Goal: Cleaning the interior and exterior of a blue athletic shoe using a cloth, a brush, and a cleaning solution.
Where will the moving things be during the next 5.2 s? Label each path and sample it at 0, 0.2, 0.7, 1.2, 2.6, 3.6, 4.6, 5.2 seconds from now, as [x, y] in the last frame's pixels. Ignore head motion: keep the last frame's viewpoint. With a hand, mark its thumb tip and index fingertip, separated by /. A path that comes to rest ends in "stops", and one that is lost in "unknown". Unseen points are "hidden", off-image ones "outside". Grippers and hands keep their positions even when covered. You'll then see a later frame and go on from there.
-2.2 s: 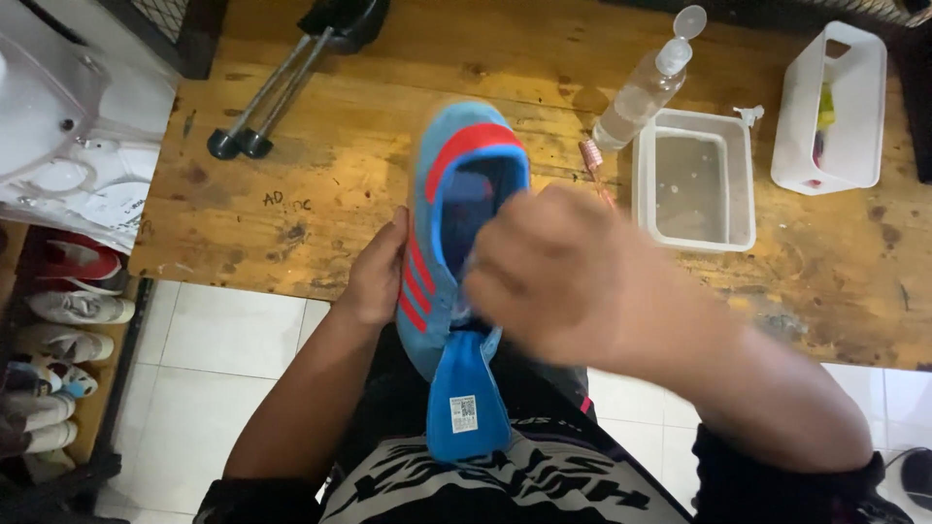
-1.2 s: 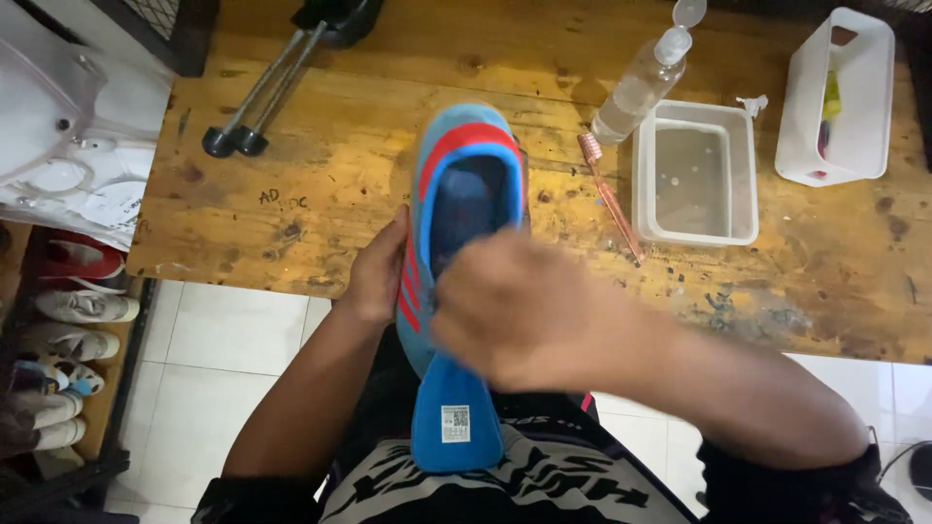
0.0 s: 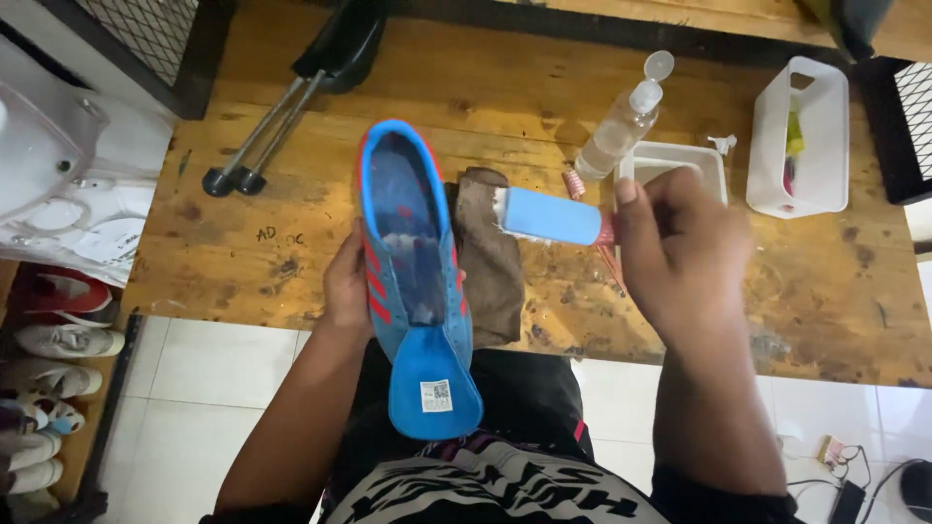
blue sneaker with red stripes: [412, 265] [412, 269] [417, 272] [419, 267] [418, 260] [411, 266] [427, 269] [427, 281]
blue and red scrub brush: [580, 224] [559, 220] [540, 130] [506, 135] [453, 173] stops
brown cloth: [489, 259] [489, 259] [489, 259] [489, 259] [484, 256] [463, 271] [595, 134] [457, 187]
left hand: [360, 223]/[438, 228] [364, 226]/[398, 221] [366, 236]/[397, 226] [368, 229]/[406, 214] [363, 229]/[397, 216] [365, 228]/[406, 208] [378, 230]/[412, 224] [391, 230]/[428, 225]
right hand: [631, 186]/[640, 226] [613, 223]/[594, 236] [566, 194]/[570, 194] [551, 195]/[554, 196] [496, 247]/[507, 203] [471, 230]/[476, 203] [605, 172]/[640, 178] [430, 238]/[422, 240]

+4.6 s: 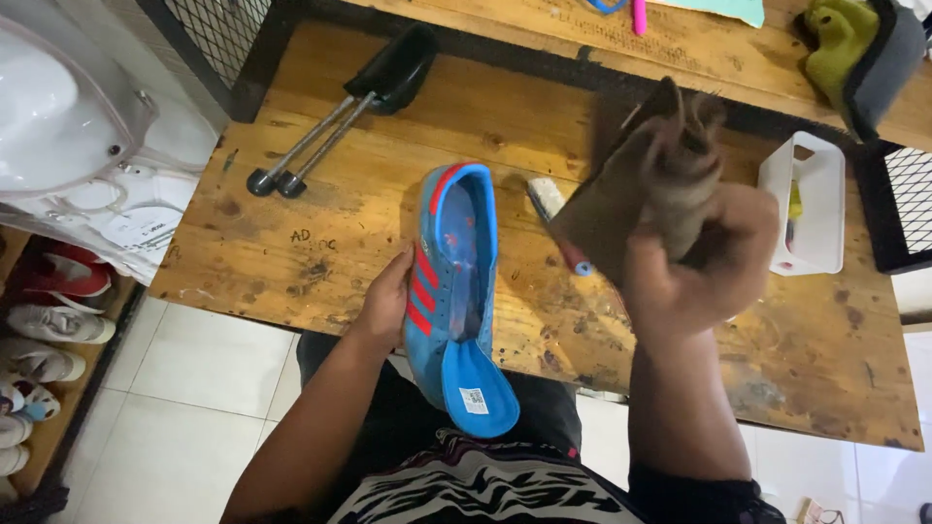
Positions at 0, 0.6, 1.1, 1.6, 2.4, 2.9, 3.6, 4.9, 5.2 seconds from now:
brown cloth: [648, 182] [508, 215] [478, 244] [494, 243] [469, 240] [467, 238] [460, 238] [520, 280] [517, 230]
left hand: [411, 247]/[443, 245] [423, 248]/[458, 248] [415, 242]/[452, 247] [410, 248]/[443, 249] [416, 246]/[456, 248] [421, 243]/[459, 245] [416, 250]/[455, 253] [426, 254]/[463, 263] [432, 245]/[474, 261]
right hand: [651, 216]/[683, 224] [477, 257]/[470, 258] [498, 262]/[488, 236] [510, 250]/[521, 204] [487, 234]/[486, 224] [499, 251]/[479, 211] [468, 248]/[460, 243] [468, 344]/[468, 344] [489, 275]/[489, 276]

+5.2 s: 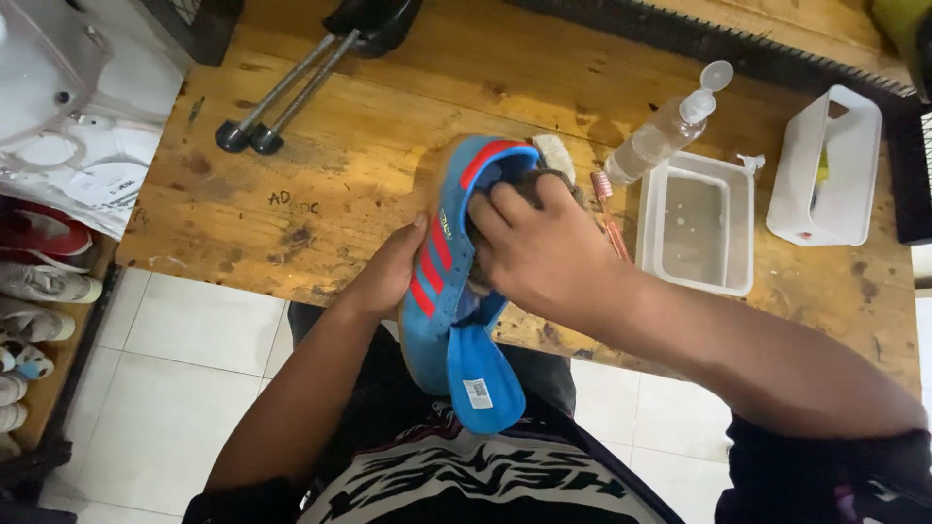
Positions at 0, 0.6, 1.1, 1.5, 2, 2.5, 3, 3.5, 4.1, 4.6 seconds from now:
brown cloth: [524, 195] [519, 232] [515, 261] [515, 268] [517, 239] [527, 226] [542, 235] [526, 252] [566, 222] [519, 262]
left hand: [427, 209]/[473, 227] [430, 206]/[479, 225] [418, 222]/[454, 245] [421, 225]/[459, 245] [422, 215]/[468, 235] [426, 217]/[466, 226] [430, 216]/[474, 239] [426, 219]/[469, 241] [435, 219]/[474, 245] [429, 219]/[469, 250]
right hand: [491, 245]/[491, 246] [490, 218]/[479, 205] [452, 326]/[444, 323] [466, 340]/[454, 335] [477, 314]/[472, 318] [473, 276]/[483, 288] [509, 306]/[501, 302] [483, 328]/[462, 323] [511, 245]/[496, 227] [460, 342]/[465, 338]

